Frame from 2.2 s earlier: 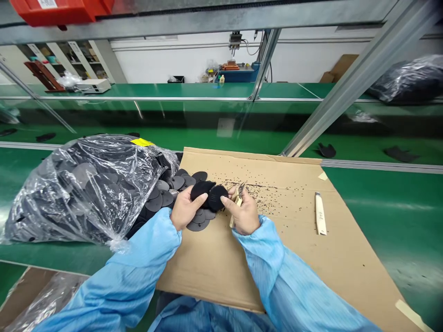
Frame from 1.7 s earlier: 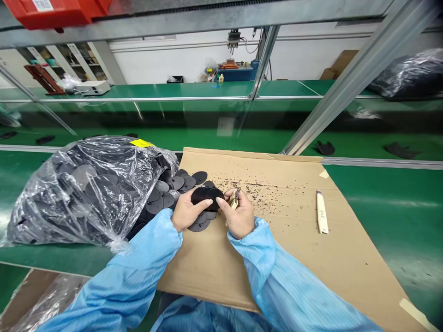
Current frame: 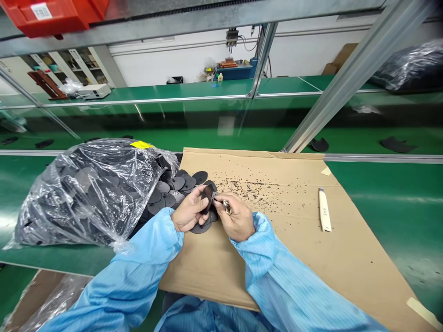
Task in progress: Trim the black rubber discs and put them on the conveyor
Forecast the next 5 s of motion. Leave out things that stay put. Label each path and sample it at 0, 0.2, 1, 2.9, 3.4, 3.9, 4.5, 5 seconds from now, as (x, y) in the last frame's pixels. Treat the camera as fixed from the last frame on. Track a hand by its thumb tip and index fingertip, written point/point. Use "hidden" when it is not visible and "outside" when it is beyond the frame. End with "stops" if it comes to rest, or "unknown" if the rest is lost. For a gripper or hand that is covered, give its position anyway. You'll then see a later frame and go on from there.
cream-handled cutting pliers: (226, 205) (230, 200) (220, 204) hidden hidden (229, 196) (225, 192) (223, 191)
stack of black rubber discs: (208, 196) (204, 193) (189, 134) (162, 143) stops
left hand: (209, 198)/(210, 189) (206, 193)/(203, 186) (190, 143)/(190, 132) (228, 200)/(229, 194) unknown

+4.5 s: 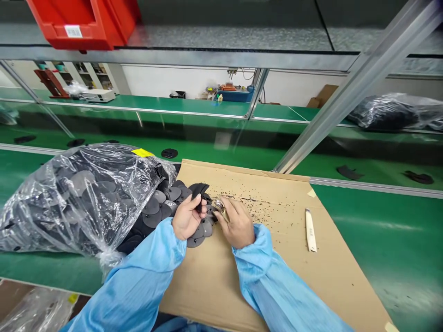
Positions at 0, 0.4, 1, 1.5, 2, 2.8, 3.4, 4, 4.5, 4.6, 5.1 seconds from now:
cream-handled cutting pliers: (220, 207) (218, 205) (220, 209) (219, 205) (224, 208) (216, 216) (209, 217) (223, 212) (204, 223) (207, 221) (236, 213)
stack of black rubber discs: (198, 194) (197, 194) (196, 194) (199, 194) (197, 194) (198, 204) (203, 210) (203, 200) (193, 191) (193, 191) (214, 205)
left hand: (203, 196)/(198, 197) (204, 197)/(199, 200) (203, 194)/(199, 196) (204, 195)/(199, 198) (202, 195)/(198, 196) (200, 198)/(202, 191) (205, 200)/(207, 195) (202, 195)/(202, 188) (198, 193)/(191, 190) (200, 195)/(193, 191) (217, 210)/(213, 200)
right hand: (217, 211)/(219, 198) (221, 208)/(218, 197) (213, 214)/(211, 204) (218, 211)/(219, 198) (216, 213)/(214, 203) (213, 220)/(210, 207) (214, 223)/(206, 211) (217, 216)/(215, 203) (208, 226)/(201, 220) (211, 224)/(204, 219) (228, 211)/(226, 207)

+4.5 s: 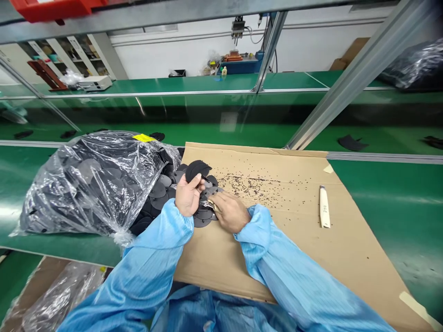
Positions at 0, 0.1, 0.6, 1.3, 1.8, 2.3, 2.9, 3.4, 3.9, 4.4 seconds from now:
cream-handled cutting pliers: (212, 204) (214, 202) (244, 192) (241, 189) (244, 188) (240, 190) (235, 200) (249, 191) stops
stack of black rubber discs: (197, 172) (198, 172) (216, 185) (216, 188) (219, 191) (214, 186) (215, 192) (204, 180) (202, 138) (192, 140)
left hand: (203, 175)/(196, 173) (205, 177)/(198, 174) (223, 191)/(219, 181) (222, 189)/(218, 180) (226, 194)/(223, 185) (219, 188)/(217, 180) (221, 192)/(222, 188) (215, 178)/(210, 172) (210, 141)/(205, 124) (225, 191)/(224, 182)
right hand: (215, 207)/(208, 202) (218, 205)/(211, 200) (235, 191)/(234, 187) (228, 190)/(232, 188) (226, 194)/(233, 188) (226, 193)/(228, 186) (228, 198)/(224, 196) (238, 187)/(237, 185) (238, 187)/(238, 187) (238, 187)/(241, 182)

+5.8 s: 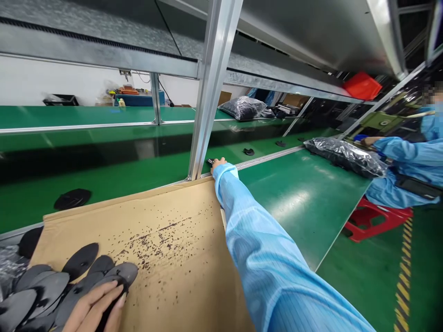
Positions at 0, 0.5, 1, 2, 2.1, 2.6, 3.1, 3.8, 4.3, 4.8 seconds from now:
cream-handled cutting pliers: (211, 163) (209, 162) (211, 158) (133, 279) (133, 279) (124, 281) (128, 278) (131, 279) (112, 304) (114, 303)
stack of black rubber discs: hidden hidden hidden (68, 300) (72, 302) (77, 304) (82, 299) (72, 290) (73, 316) (76, 320)
right hand: (214, 170)/(216, 164) (211, 170)/(211, 164) (213, 166)/(214, 161) (113, 299)/(117, 265) (120, 295)/(120, 259) (119, 291)/(118, 270) (135, 278)/(121, 269) (125, 287)/(120, 268) (112, 313)/(103, 292) (123, 309)/(107, 289)

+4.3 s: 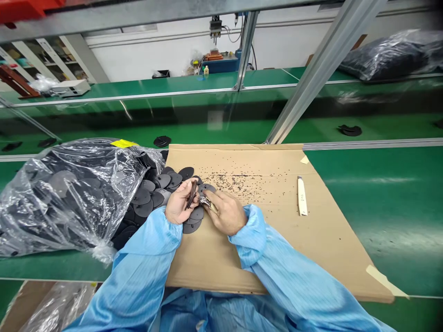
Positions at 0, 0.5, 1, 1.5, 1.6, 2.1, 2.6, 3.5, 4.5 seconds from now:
cream-handled cutting pliers: (207, 201) (206, 202) (205, 202) (230, 186) (225, 186) (209, 190) (231, 192) (226, 190) (223, 195)
stack of black rubber discs: (192, 194) (194, 196) (195, 197) (190, 179) (191, 180) (186, 180) (194, 181) (203, 192) (204, 193)
left hand: (196, 183)/(196, 180) (197, 184)/(198, 182) (198, 184)/(200, 184) (187, 179)/(184, 177) (188, 180)/(185, 179) (191, 184)/(186, 179) (200, 187)/(198, 181) (207, 194)/(206, 185) unknown
right hand: (207, 205)/(203, 193) (211, 208)/(203, 194) (214, 209)/(204, 198) (226, 188)/(224, 179) (223, 189)/(219, 181) (213, 194)/(204, 186) (218, 192)/(218, 186) (215, 191)/(216, 186) (208, 196)/(214, 197)

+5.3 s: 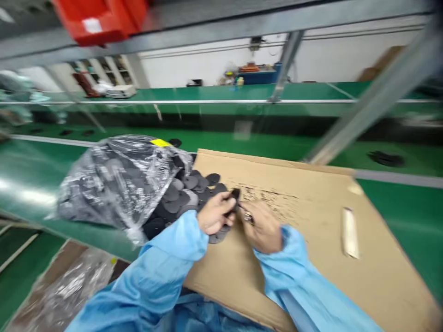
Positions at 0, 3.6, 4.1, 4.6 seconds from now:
stack of black rubber discs: (233, 200) (212, 225) stops
left hand: (238, 201)/(235, 197) (191, 254)/(189, 241) stops

